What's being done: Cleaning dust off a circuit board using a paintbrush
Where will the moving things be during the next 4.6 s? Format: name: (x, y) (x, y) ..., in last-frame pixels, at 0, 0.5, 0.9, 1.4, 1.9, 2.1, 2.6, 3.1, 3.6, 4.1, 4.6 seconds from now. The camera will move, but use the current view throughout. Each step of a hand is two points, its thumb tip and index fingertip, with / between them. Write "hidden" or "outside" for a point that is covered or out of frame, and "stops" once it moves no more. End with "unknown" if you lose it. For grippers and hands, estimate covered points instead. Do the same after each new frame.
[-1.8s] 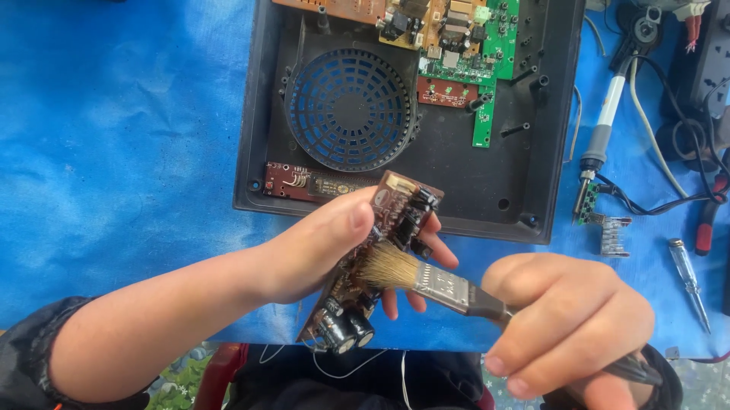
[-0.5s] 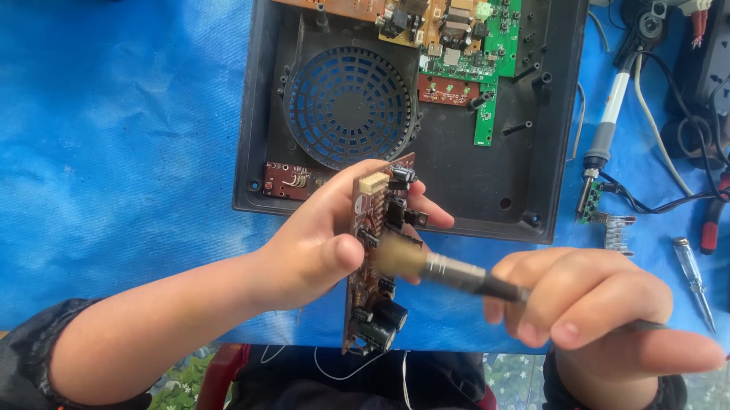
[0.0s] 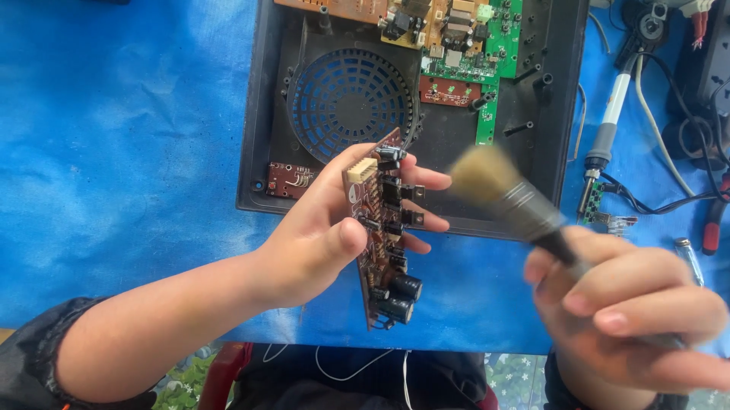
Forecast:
brown circuit board with green underside: (381, 230) (387, 223) (456, 213) (429, 279) (409, 221) (382, 193) (383, 205) (389, 214) (394, 210) (394, 189) (379, 178)
paintbrush with black handle: (559, 245) (498, 245) (526, 246) (543, 302) (487, 289) (496, 263) (523, 203) (517, 219) (509, 259) (471, 308) (470, 297)
left hand: (359, 232)/(412, 168) (361, 244)/(388, 169) (414, 282)/(427, 157) (393, 376)/(444, 239) (342, 202)/(445, 173) (314, 164)/(441, 196) (336, 175)/(395, 159) (357, 180)/(404, 188) (364, 185)/(402, 193) (359, 169)/(421, 160) (329, 147)/(418, 154)
right hand: (728, 377)/(615, 322) (409, 288)/(441, 272) (512, 279)/(517, 231) (522, 294)/(487, 247) (491, 300)/(445, 251) (554, 266)/(486, 231) (569, 287)/(548, 279) (648, 272)/(615, 249) (675, 323)/(609, 303) (591, 373)/(566, 371) (523, 348)/(511, 343)

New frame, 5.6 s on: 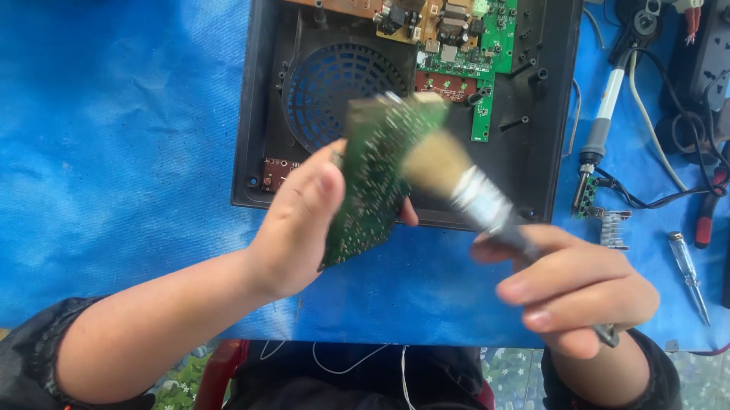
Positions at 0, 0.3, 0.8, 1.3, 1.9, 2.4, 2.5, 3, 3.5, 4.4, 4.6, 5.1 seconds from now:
brown circuit board with green underside: (376, 177) (361, 158) (380, 180) (348, 153) (357, 156) (388, 184) (374, 172) (349, 144) (360, 151) (356, 155) stops
paintbrush with black handle: (516, 239) (460, 254) (520, 210) (480, 273) (476, 279) (478, 246) (462, 255) (472, 281) (465, 275) (466, 249) (509, 249) (498, 239)
left hand: (334, 173)/(407, 162) (307, 156)/(388, 123) (333, 179)/(407, 146) (288, 150)/(378, 114) (296, 141)/(388, 116) (343, 186)/(409, 136) (324, 169)/(398, 119) (290, 127)/(374, 96) (305, 140)/(379, 103) (302, 128)/(391, 117) (300, 130)/(387, 111) (303, 143)/(369, 106)
right hand: (586, 342)/(529, 318) (516, 336)/(469, 316) (593, 310)/(533, 291) (582, 320)/(510, 309) (574, 357)/(493, 338) (535, 334)/(482, 326) (513, 338)/(467, 331) (575, 330)/(505, 322) (543, 308)/(503, 319) (517, 239)/(512, 228) (581, 239)/(575, 232) (577, 224)/(564, 224)

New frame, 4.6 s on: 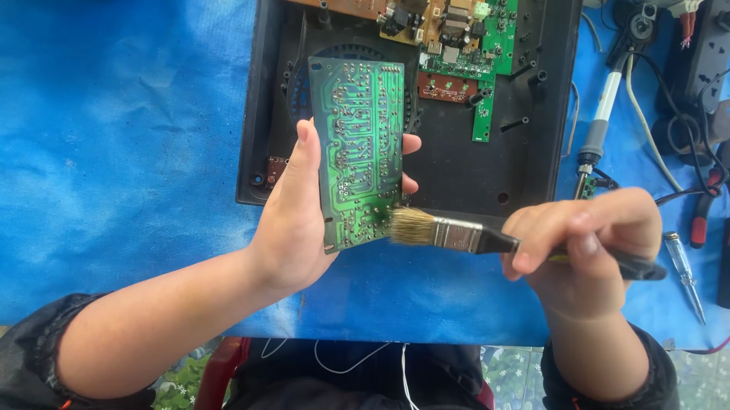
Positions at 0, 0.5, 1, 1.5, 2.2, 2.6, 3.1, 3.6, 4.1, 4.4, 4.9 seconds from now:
brown circuit board with green underside: (359, 150) (360, 156) (366, 157) (372, 162) (374, 163) (392, 176) (387, 176) (387, 187) (386, 195) (385, 189) (378, 183)
paintbrush with black handle: (511, 245) (500, 235) (492, 237) (475, 256) (507, 241) (500, 245) (519, 226) (520, 229) (501, 261) (502, 250) (515, 211)
left hand: (308, 127)/(391, 109) (312, 139)/(374, 104) (323, 150)/(375, 116) (327, 167)/(376, 119) (336, 171)/(381, 113) (348, 192)/(399, 142) (349, 186)/(409, 140) (367, 205)/(417, 174) (370, 199)/(417, 166) (372, 191)/(414, 165) (364, 178)/(406, 140)
right hand: (582, 235)/(575, 227) (577, 220)/(564, 220) (573, 236)/(551, 232) (566, 277)/(527, 272) (582, 249)/(566, 244) (578, 253)/(555, 252) (612, 220)/(586, 222) (629, 238)/(589, 241) (613, 277)/(578, 245) (623, 264)/(581, 214) (633, 230)/(575, 220)

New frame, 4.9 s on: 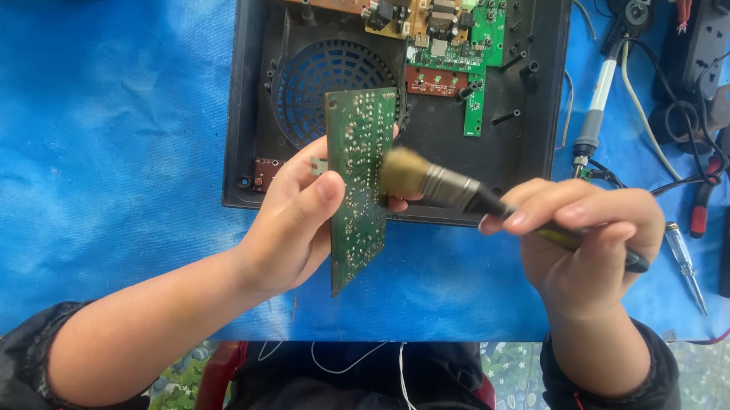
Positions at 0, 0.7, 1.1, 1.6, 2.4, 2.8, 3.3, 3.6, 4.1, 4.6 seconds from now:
brown circuit board with green underside: (359, 186) (350, 179) (354, 180) (378, 203) (388, 216) (380, 201) (375, 197) (369, 191) (367, 193) (352, 183)
paintbrush with black handle: (502, 210) (491, 202) (497, 220) (512, 224) (536, 214) (527, 195) (535, 212) (515, 255) (500, 237) (466, 240)
left hand: (340, 182)/(389, 140) (326, 201)/(370, 124) (330, 200)/(381, 126) (364, 230)/(394, 137) (370, 236)/(389, 126) (356, 213)/(374, 105) (348, 206)/(366, 98) (336, 185)/(355, 85) (326, 178)/(352, 83) (301, 164)/(337, 70)
right hand: (621, 227)/(563, 218) (575, 230)/(545, 222) (601, 244)/(569, 233) (617, 247)/(583, 234) (666, 241)/(616, 234) (627, 232)/(582, 219) (640, 301)/(571, 283) (686, 355)/(560, 323) (556, 321)/(533, 326) (483, 285)/(470, 263)

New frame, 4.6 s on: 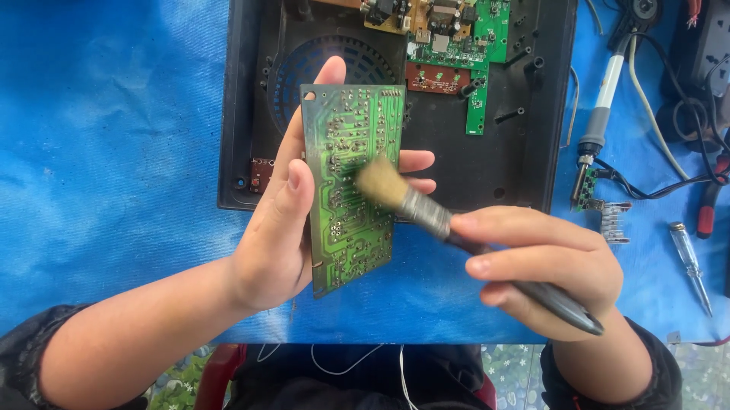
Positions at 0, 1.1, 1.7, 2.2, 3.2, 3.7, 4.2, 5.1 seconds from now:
brown circuit board with green underside: (352, 186) (324, 181) (314, 178) (323, 183) (322, 191) (333, 189) (350, 201) (379, 212)
paintbrush with black handle: (470, 244) (485, 277) (499, 298) (474, 283) (469, 276) (483, 304) (503, 284) (543, 225)
left hand: (298, 168)/(337, 67) (281, 216)/(309, 92) (280, 220)/(297, 91) (288, 230)/(306, 98) (275, 255)/(315, 92) (300, 272)/(315, 104) (335, 286)/(340, 135) (367, 289)/(375, 142)
right hand: (488, 290)/(474, 268) (514, 284)/(475, 279) (556, 310)/(496, 299) (512, 321)/(468, 302) (528, 334)/(477, 290) (552, 321)/(508, 298) (582, 310)/(536, 296) (630, 262)/(599, 244)

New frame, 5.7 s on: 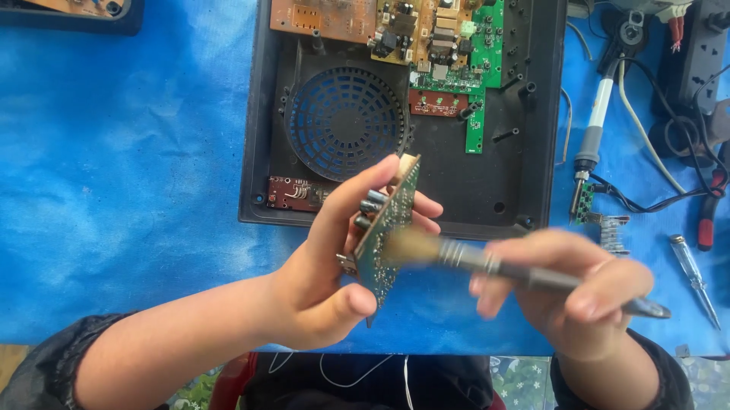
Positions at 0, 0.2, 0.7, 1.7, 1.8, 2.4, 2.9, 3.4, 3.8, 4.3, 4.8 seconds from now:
brown circuit board with green underside: (383, 237) (393, 241) (390, 240) (361, 201) (355, 203) (400, 122) (454, 128) (484, 190) (431, 278) (393, 205) (376, 157)
paintbrush with black handle: (519, 273) (515, 244) (514, 286) (529, 208) (536, 212) (492, 270) (563, 215) (550, 265) (498, 316) (516, 287) (588, 263)
left hand: (362, 300)/(393, 167) (376, 316)/(399, 179) (375, 318)/(391, 161) (320, 241)/(341, 86) (305, 226)/(335, 88) (366, 84)/outside (355, 193)/(301, 76) (444, 308)/(417, 159) (459, 364)/(448, 211) (422, 309)/(378, 98) (356, 181)/(380, 93)
right hand: (606, 314)/(576, 309) (555, 314)/(547, 318) (582, 339)/(575, 347) (608, 261)/(533, 231) (639, 256)/(534, 227) (445, 261)/(493, 211) (550, 199)/(495, 181) (577, 177)/(524, 231) (499, 203)/(454, 252) (565, 206)/(465, 273) outside/(654, 264)

